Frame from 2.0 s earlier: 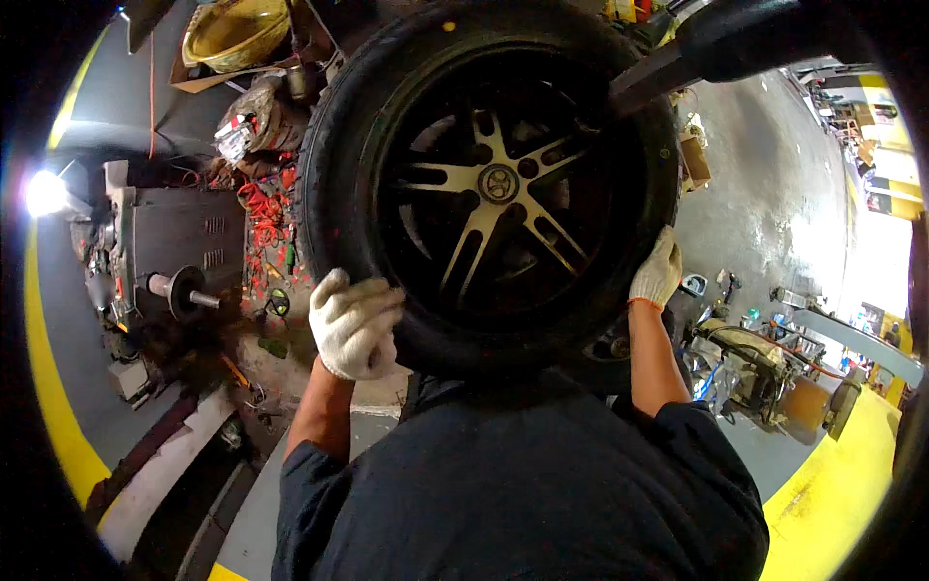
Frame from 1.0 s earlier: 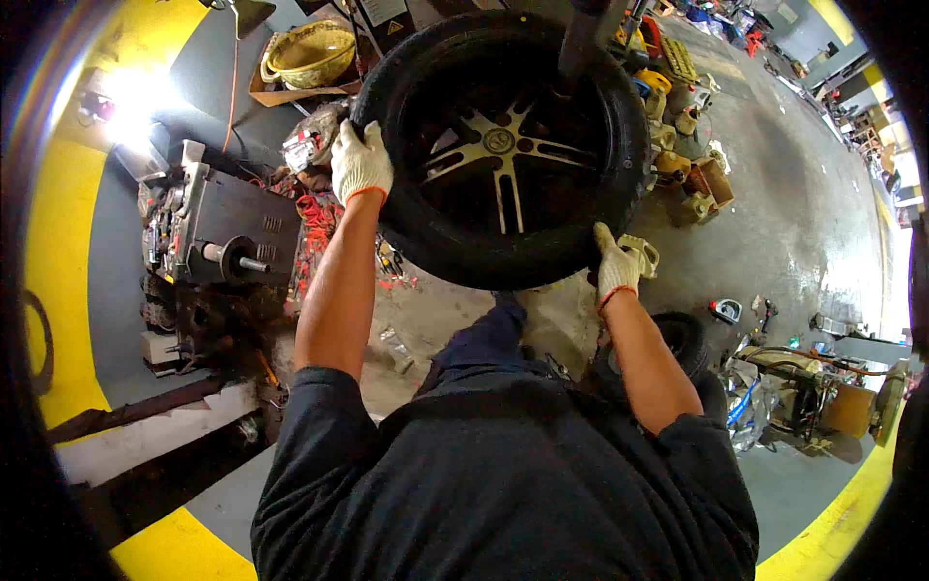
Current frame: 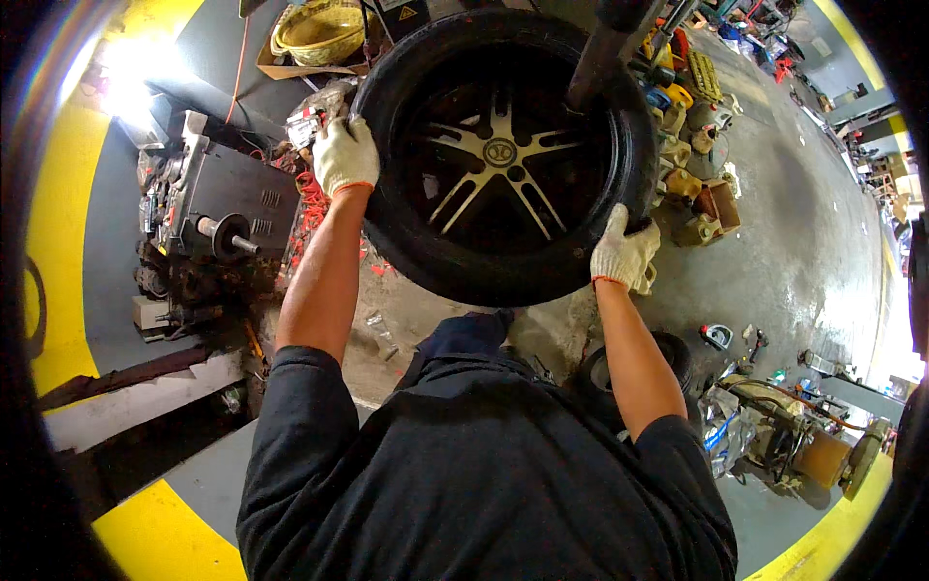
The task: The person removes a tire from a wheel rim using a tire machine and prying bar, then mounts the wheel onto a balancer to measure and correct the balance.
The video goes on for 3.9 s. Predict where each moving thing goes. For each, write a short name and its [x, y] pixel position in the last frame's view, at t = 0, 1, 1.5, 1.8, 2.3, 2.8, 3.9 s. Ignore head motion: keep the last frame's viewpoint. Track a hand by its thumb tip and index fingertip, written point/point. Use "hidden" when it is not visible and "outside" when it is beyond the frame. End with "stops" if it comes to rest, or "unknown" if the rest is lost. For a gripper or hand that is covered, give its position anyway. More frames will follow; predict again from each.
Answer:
black rubber tire: [502, 157] [509, 160] [504, 160] [504, 161] [510, 159] [505, 172] [512, 175]
five-spoke alloy wheel rim: [499, 151] [505, 167] [500, 156] [501, 156] [504, 164] [497, 170] [494, 162]
left hand: [357, 118]/[341, 119] [534, 100]/[519, 101] [330, 335]/[319, 333] [341, 254]/[330, 229] [368, 104]/[358, 126] [378, 110]/[357, 137] [396, 111]/[359, 142]
right hand: [620, 207]/[654, 222] [636, 177]/[668, 193] [630, 169]/[665, 187] [625, 176]/[663, 193] [644, 114]/[669, 129] [643, 146]/[646, 160] [624, 144]/[630, 139]

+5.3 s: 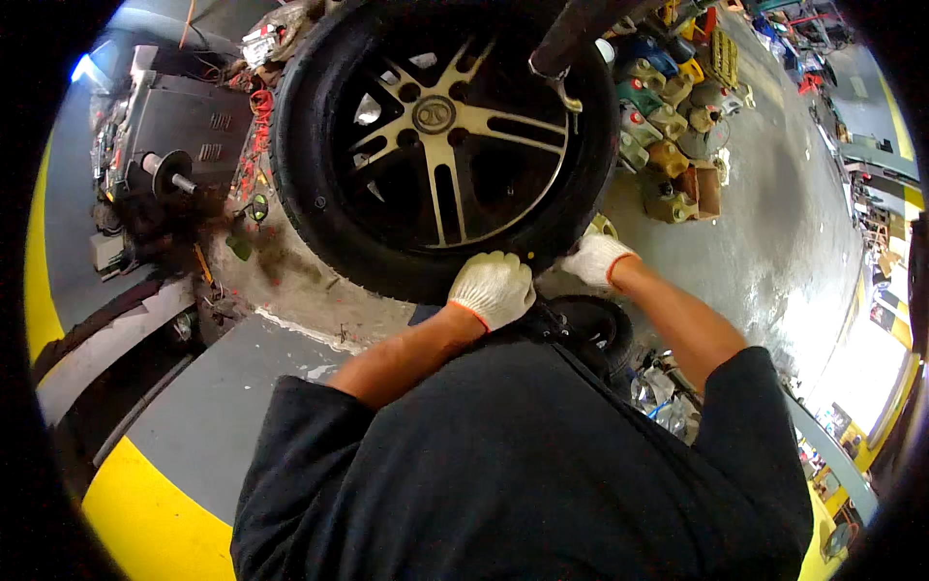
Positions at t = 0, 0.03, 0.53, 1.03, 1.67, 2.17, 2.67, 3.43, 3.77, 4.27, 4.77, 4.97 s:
black rubber tire: [444, 139] [445, 139] [451, 144] [457, 133] [457, 147] [459, 143] [447, 132] [444, 115] [448, 125] stops
five-spoke alloy wheel rim: [434, 115] [434, 117] [451, 125] [457, 123] [459, 136] [454, 134] [442, 123] [442, 106] [447, 108] [427, 104] stops
left hand: [529, 288]/[512, 284] [526, 288]/[509, 284] [487, 297]/[471, 296] [294, 127]/[274, 135] [308, 66]/[309, 51] [333, 12]/outside outside [330, 245]/[331, 249] [313, 202]/[306, 224] [291, 172]/[279, 183] [313, 198]/[293, 208] [305, 182]/[287, 190]
right hand: [565, 262]/[580, 263] [570, 254]/[584, 254] [571, 257]/[573, 249] [520, 284]/[533, 277] [448, 302]/[455, 292] [393, 303]/[400, 293] [343, 269]/[360, 276] [323, 315]/[327, 286] [672, 277]/[666, 276] [598, 323]/[597, 326] [594, 316]/[589, 306] [587, 303]/[584, 303]

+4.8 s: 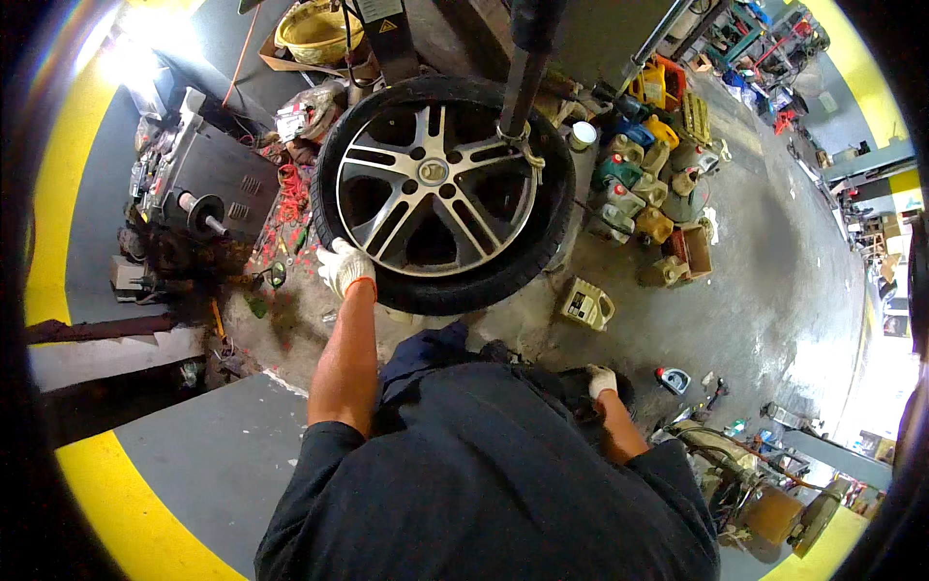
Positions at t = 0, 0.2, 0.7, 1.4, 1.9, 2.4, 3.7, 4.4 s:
five-spoke alloy wheel rim: [434, 176] [435, 176] [431, 172] [439, 179] [453, 186] [446, 163] [446, 163] [431, 171]
tire changer arm with mounting head: [521, 90] [521, 90] [521, 90] [521, 90] [521, 90] outside hidden hidden
left hand: [334, 240]/[316, 251] [329, 227]/[313, 235] [322, 225]/[311, 233] [321, 216]/[312, 223] [327, 201]/[319, 200] [360, 143]/[326, 132] outside [414, 83]/[409, 72]
right hand: [591, 373]/[586, 366] [582, 360]/[580, 361] [594, 383]/[593, 376] [591, 316]/[589, 324] [652, 165]/[650, 164] unknown

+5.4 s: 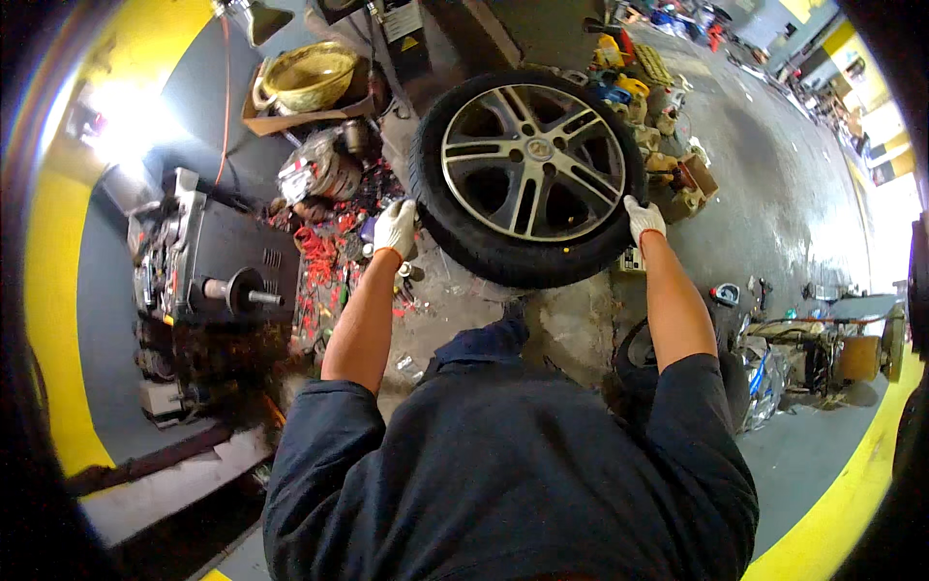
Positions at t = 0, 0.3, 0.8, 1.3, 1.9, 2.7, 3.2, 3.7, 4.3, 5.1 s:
red-handled valve core tool: hidden hidden hidden hidden hidden hidden [255, 202] [367, 231] [462, 219] [448, 217]
left hand: [409, 204]/[409, 206] [385, 402]/[386, 395] [374, 383]/[377, 381] [273, 343]/[276, 346] [179, 272]/[179, 275] [181, 258]/[185, 242] [259, 207]/[268, 194] [361, 179]/[376, 158] [400, 166]/[422, 137] [409, 158]/[425, 140]
right hand: [628, 196]/[648, 209] [620, 209]/[636, 228] [612, 225]/[626, 246] [597, 239]/[620, 273] [515, 272]/[536, 282] [488, 331]/[503, 340] [327, 267]/[344, 262] [381, 260]/[384, 242] [444, 215]/[470, 197] [431, 211]/[445, 186]

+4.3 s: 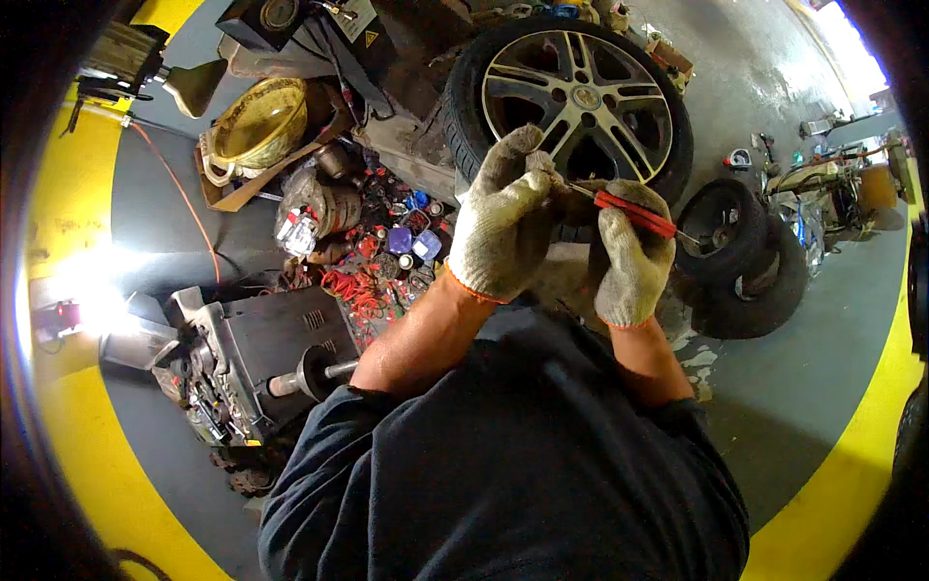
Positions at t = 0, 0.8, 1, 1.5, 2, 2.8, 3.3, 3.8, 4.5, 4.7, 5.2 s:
red-handled valve core tool: [633, 214] [617, 216] [624, 221] [636, 191] [667, 259] [677, 313] [674, 302] [671, 292] [666, 258] [657, 234] [680, 236]
black air inflation hose: hidden hidden hidden hidden outside [527, 130] [532, 133] [537, 134] [507, 151] [503, 154] [528, 148]
left hand: [535, 178]/[532, 133] [539, 164]/[535, 135] [547, 172]/[540, 143] [510, 122]/[503, 99] outside [608, 147]/[599, 147] [604, 141]/[598, 139] [603, 150]/[588, 150] [587, 156]/[584, 156] [579, 156]/[569, 154] [602, 152]/[596, 151]
right hand: [604, 214]/[620, 185] [587, 215]/[594, 183] [596, 211]/[596, 182] [619, 183]/[610, 169] [658, 241]/[652, 233] [665, 297]/[661, 289] [664, 288]/[658, 280] [659, 279]/[655, 271] [660, 246]/[657, 239] [650, 220]/[648, 211] [668, 218]/[664, 217]

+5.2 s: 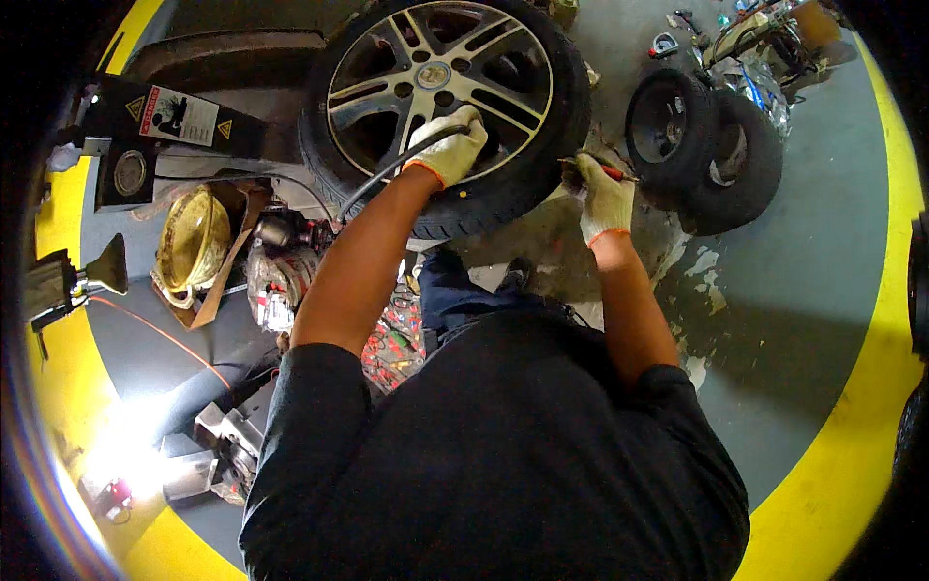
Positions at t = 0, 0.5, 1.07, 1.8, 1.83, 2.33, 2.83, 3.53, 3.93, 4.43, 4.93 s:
red-handled valve core tool: [607, 170] [606, 172] [604, 176] [586, 168] [585, 167] [581, 149] stops
right hand: [584, 157]/[580, 157] [582, 163]/[580, 154] [581, 169]/[578, 156] [560, 163]/[551, 148] [562, 163]/[553, 148] [562, 144]/[553, 129] stops

